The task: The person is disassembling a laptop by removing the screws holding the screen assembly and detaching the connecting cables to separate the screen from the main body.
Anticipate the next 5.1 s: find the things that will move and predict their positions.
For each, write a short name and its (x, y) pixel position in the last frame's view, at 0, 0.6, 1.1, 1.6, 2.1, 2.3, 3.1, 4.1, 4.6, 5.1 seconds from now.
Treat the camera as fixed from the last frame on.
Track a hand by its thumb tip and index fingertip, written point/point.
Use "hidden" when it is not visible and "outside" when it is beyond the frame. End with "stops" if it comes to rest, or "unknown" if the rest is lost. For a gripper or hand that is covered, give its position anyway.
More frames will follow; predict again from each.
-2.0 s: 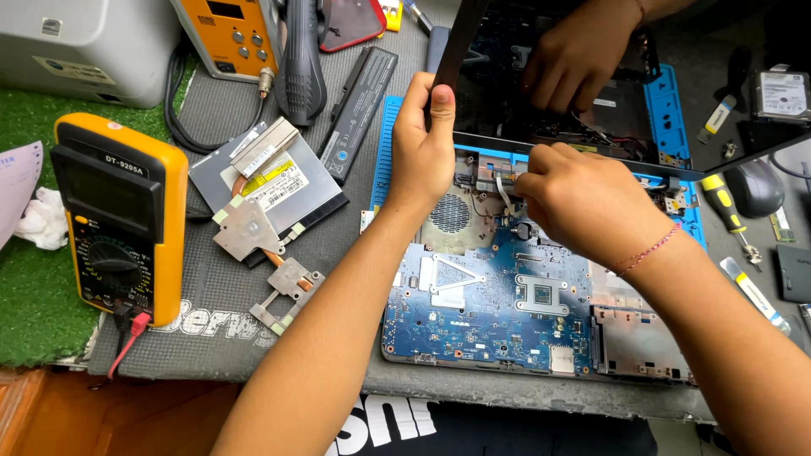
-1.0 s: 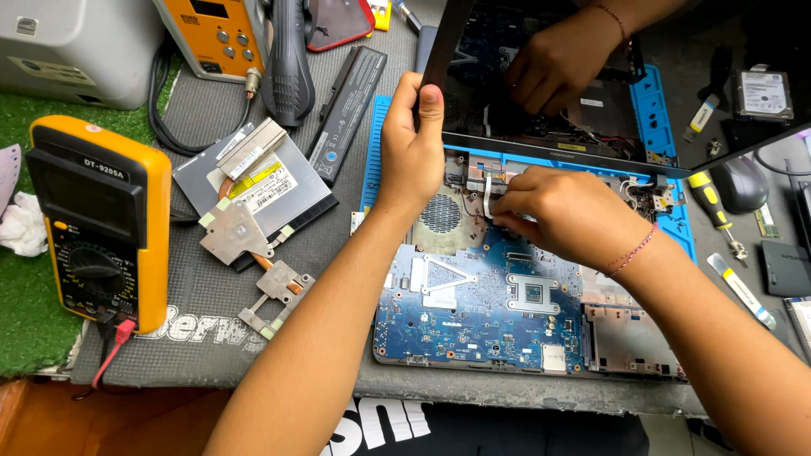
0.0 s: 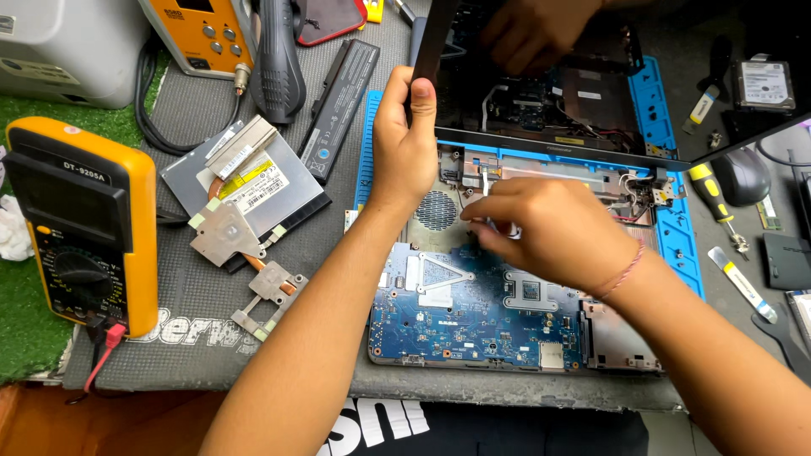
black laptop screen assembly: (618, 70) (618, 68) (616, 64) (611, 65) (601, 68) (608, 69) (616, 75) (613, 77) stops
thin black antenna wire: (464, 203) hidden hidden hidden (462, 163) (454, 160) (468, 163) (459, 176) (465, 177) (472, 178)
right hand: (482, 220)/(477, 216) (479, 204)/(475, 208) (474, 198)/(480, 205) (441, 156)/(456, 166) (447, 155)/(461, 161) (449, 169)/(448, 180) (461, 169)/(463, 178) (454, 181)/(435, 143) (487, 197)/(490, 192) (466, 182)/(469, 175)

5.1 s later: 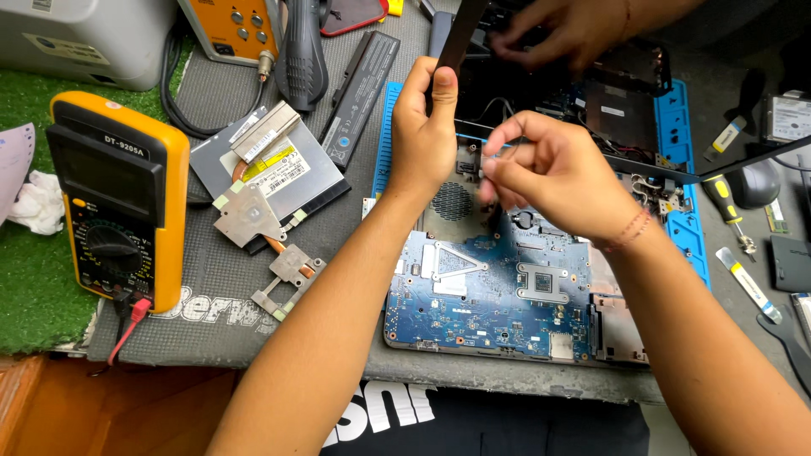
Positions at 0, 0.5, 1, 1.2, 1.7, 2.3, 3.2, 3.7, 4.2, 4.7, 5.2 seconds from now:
black laptop screen assembly: (634, 71) (639, 66) (607, 77) (589, 80) (594, 75) (589, 73) (586, 76) (590, 66) (571, 60) (560, 62) (556, 63)
thin black antenna wire: (490, 171) (498, 224) stops
gray display cable with connector: (609, 210) (609, 210) (609, 210) (609, 210) (594, 211) (722, 202) (694, 183) (694, 183) (694, 183) (681, 185) (652, 195)
left hand: (446, 70)/(451, 96) (446, 72)/(444, 103) (441, 77)/(443, 91) (435, 76)/(440, 73) (443, 75)/(443, 61) (441, 77)/(438, 53) (440, 77)/(436, 52) (423, 78)/(427, 44) (422, 78)/(426, 52) (421, 77)/(426, 55) (417, 77)/(422, 58)
right hand: (485, 174)/(488, 167) (591, 341)/(561, 314) (713, 221)/(710, 215) (680, 189)/(672, 183) (603, 233)/(597, 229) (698, 212)/(690, 213) (689, 193)/(706, 202) (728, 154)/(727, 157) (700, 153)/(701, 158) (661, 206)/(644, 194) (644, 203)/(632, 200)

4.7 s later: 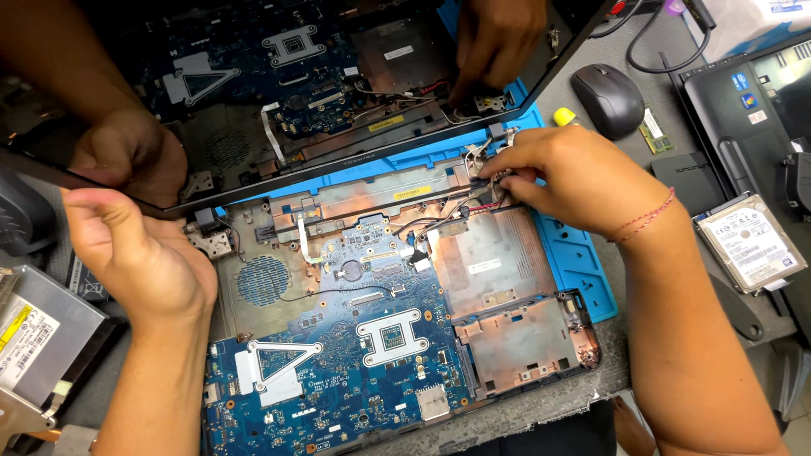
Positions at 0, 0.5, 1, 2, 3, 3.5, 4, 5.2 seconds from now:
black laptop screen assembly: (298, 76) (296, 77) (290, 79) (286, 84) (291, 84) (285, 87) (288, 84) (315, 74)
gray display cable with connector: (464, 196) (463, 199) (455, 206) (453, 212) (471, 208) (492, 204) (517, 200) (517, 200)
left hand: (79, 189)/(93, 148) (80, 188)/(95, 152) (82, 190)/(91, 147) (82, 188)/(92, 151) (84, 188)/(95, 149) (89, 183)/(107, 163) (84, 184)/(103, 162) (69, 190)/(93, 158)
right hand: (511, 182)/(489, 174) (500, 178)/(489, 179) (496, 193)/(490, 184) (492, 196)/(488, 195) (532, 177)/(505, 173) (490, 211)/(509, 204) (399, 227)/(407, 220) (422, 230)/(428, 224)

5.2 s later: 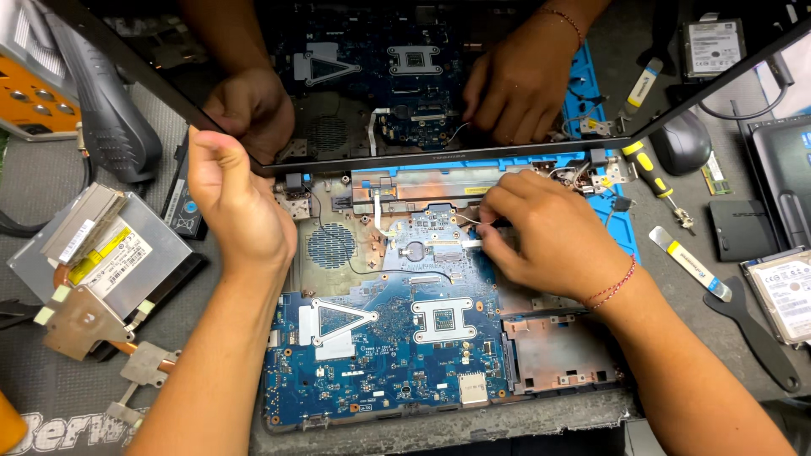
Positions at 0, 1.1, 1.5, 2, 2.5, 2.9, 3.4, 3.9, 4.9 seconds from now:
black laptop screen assembly: (431, 66) (414, 68) (410, 64) (399, 73) (397, 70) (389, 68) (390, 62) (387, 60) (390, 66)
left hand: (206, 131)/(226, 107) (205, 130)/(233, 130) (206, 130)/(229, 146) (204, 130)/(227, 131) (200, 130)/(226, 129) (207, 130)/(224, 159) stops
right hand: (488, 226)/(495, 223) (526, 211)/(523, 199) (551, 211)/(540, 206) (544, 208)/(555, 218) (549, 212)/(544, 209) (547, 215)/(549, 209) (546, 216)/(533, 206) (552, 211)/(543, 206) (544, 207)/(548, 212)

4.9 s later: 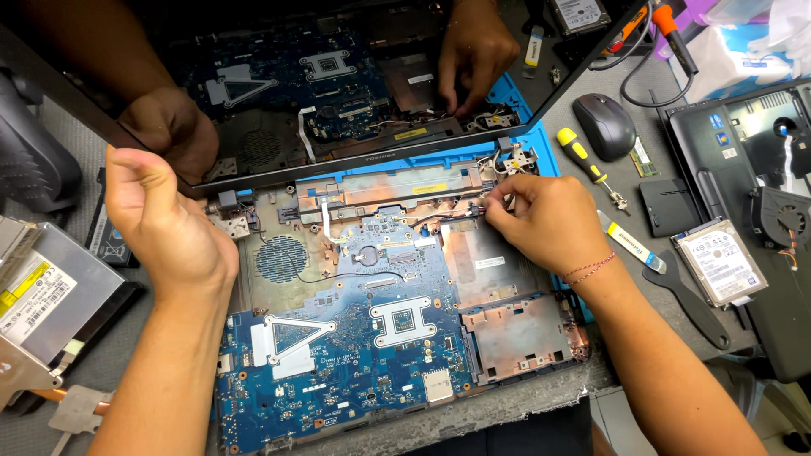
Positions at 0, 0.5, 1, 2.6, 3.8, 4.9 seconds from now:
black laptop screen assembly: (323, 72) (322, 77) (318, 80) (327, 123) (329, 103) (339, 50)
left hand: (131, 146)/(155, 181) (125, 147)/(157, 159) (128, 148)/(154, 172) (160, 177)/(174, 135) (127, 149)/(140, 129) (132, 148)/(164, 168)
right hand: (492, 202)/(496, 205) (493, 201)/(494, 206) (486, 201)/(490, 205) (500, 194)/(499, 207) (519, 193)/(519, 204) (550, 171)/(544, 164)

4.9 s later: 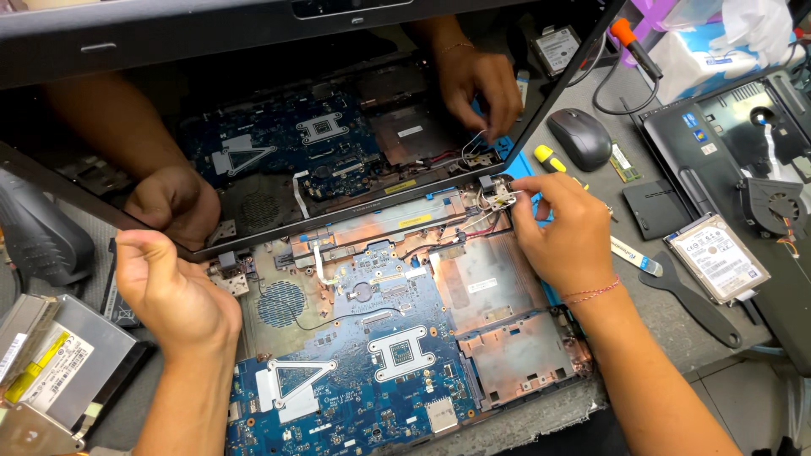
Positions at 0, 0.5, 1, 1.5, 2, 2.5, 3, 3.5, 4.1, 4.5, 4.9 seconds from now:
black laptop screen assembly: (310, 114) (304, 118) (307, 116) (289, 115) (287, 116) (289, 118) (295, 115) (298, 109) (353, 103) (342, 142) (320, 155)
left hand: (132, 227)/(162, 239) (131, 229)/(162, 247) (134, 224)/(159, 258) (129, 225)/(152, 264) (129, 224)/(154, 260) (128, 225)/(153, 263) (128, 223)/(151, 240) (151, 214)/(168, 237) (154, 217)/(191, 233) (179, 217)/(206, 241) (181, 225)/(231, 238)
right hand: (524, 196)/(516, 189) (508, 208)/(497, 203) (480, 230)/(500, 223) (489, 222)/(500, 214) (480, 218)/(490, 221) (475, 238)/(466, 235) (630, 162)/(626, 153) (560, 277)/(552, 266) (397, 281)/(389, 271) outside (3, 9)/outside

